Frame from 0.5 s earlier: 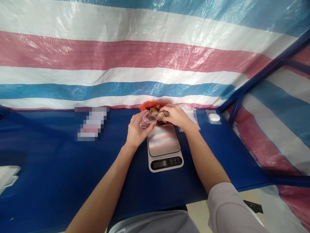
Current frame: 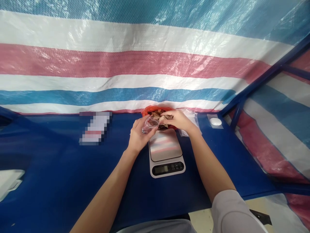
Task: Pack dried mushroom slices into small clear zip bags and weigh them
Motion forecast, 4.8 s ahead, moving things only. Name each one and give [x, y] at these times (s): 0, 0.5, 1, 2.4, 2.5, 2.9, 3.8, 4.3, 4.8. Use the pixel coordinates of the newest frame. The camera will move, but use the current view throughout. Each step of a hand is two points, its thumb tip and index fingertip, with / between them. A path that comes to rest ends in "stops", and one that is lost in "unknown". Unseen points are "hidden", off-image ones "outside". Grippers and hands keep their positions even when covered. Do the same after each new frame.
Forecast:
small clear zip bag: [150, 124] [152, 126] [151, 128] [147, 130] [147, 130] [143, 128] [142, 126] stops
handful of dried mushroom slices: [165, 119] [163, 116] [157, 122] [147, 130] [147, 129] hidden hidden hidden hidden
left hand: [156, 127]/[150, 116] [158, 129]/[153, 117] [160, 130]/[155, 118] [158, 130]/[153, 119] [158, 131]/[154, 119] [151, 127]/[147, 117] [149, 125]/[144, 113] stops
right hand: [161, 121]/[160, 121] [160, 120]/[157, 113] [156, 125]/[149, 120] [157, 125]/[152, 123] [157, 126]/[151, 126] [164, 120]/[159, 118] [155, 118]/[152, 114] [158, 116]/[155, 113] [163, 115]/[157, 111]

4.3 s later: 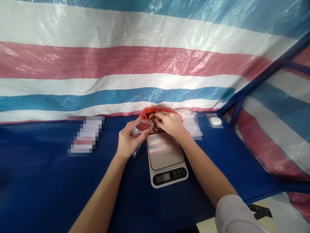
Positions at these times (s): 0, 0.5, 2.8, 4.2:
small clear zip bag: [141, 131] [141, 131] [144, 139] [141, 139]
handful of dried mushroom slices: hidden [162, 118] [154, 130] [153, 130]
left hand: [149, 130]/[143, 117] [149, 130]/[143, 117] [156, 139]/[149, 122] [153, 137]/[144, 118]
right hand: [156, 119]/[153, 115] [162, 117]/[155, 113] [155, 131]/[148, 132] [155, 133]/[152, 134]

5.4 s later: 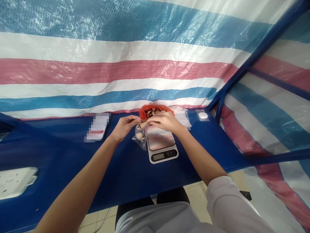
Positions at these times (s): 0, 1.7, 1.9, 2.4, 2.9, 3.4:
left hand: [142, 120]/[142, 121] [149, 127]/[143, 114] [150, 128]/[144, 114] [149, 126]/[143, 116] [143, 124]/[143, 116] [141, 118]/[144, 117]
right hand: [150, 121]/[147, 121] [143, 124]/[144, 124] [143, 124]/[145, 127] unknown

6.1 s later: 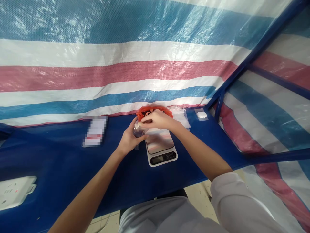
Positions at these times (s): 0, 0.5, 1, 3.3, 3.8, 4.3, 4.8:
small clear zip bag: [138, 131] [139, 130] [138, 131] [140, 133] [151, 133] [160, 136] [159, 136]
left hand: [148, 135]/[137, 116] [147, 131]/[137, 116] [148, 130]/[139, 118] [146, 139]/[139, 122] [148, 142]/[145, 126] [152, 143]/[153, 135] [149, 142]/[150, 134]

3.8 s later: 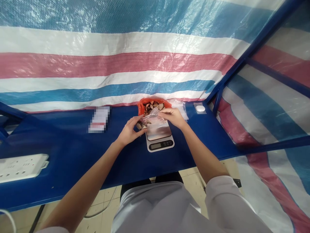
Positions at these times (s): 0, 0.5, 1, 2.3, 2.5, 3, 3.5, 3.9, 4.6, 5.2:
small clear zip bag: [150, 122] [159, 126] [158, 126] [158, 124] [158, 124] [158, 124] [158, 124] [160, 125] [149, 119] [139, 119]
left hand: [147, 129]/[145, 115] [151, 130]/[151, 124] [148, 129]/[149, 123] unknown
right hand: [158, 114]/[157, 116] [171, 118]/[170, 119] [169, 120]/[168, 121] [174, 125]/[173, 119] [174, 126]/[173, 119] [174, 126]/[173, 119] [179, 121]/[176, 117] [171, 122]/[171, 120] [156, 113]/[153, 113] [145, 108]/[143, 105]

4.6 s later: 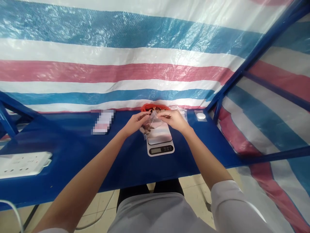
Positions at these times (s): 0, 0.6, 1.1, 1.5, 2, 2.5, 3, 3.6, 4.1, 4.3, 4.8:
small clear zip bag: [151, 123] [141, 123] [141, 125] [141, 126] stops
left hand: [150, 117]/[152, 114] [136, 113]/[136, 116] [135, 113]/[136, 117] [135, 115]/[135, 118] [134, 116]/[134, 117] [133, 117]/[133, 118] [135, 117]/[136, 119] [137, 118]/[137, 120] [138, 119]/[137, 120] [136, 118]/[135, 119] [134, 117]/[133, 118]
right hand: [158, 117]/[155, 117] [148, 112]/[146, 109] [146, 114]/[145, 114] [146, 116]/[145, 117] [147, 116]/[146, 116] [146, 117]/[146, 118] stops

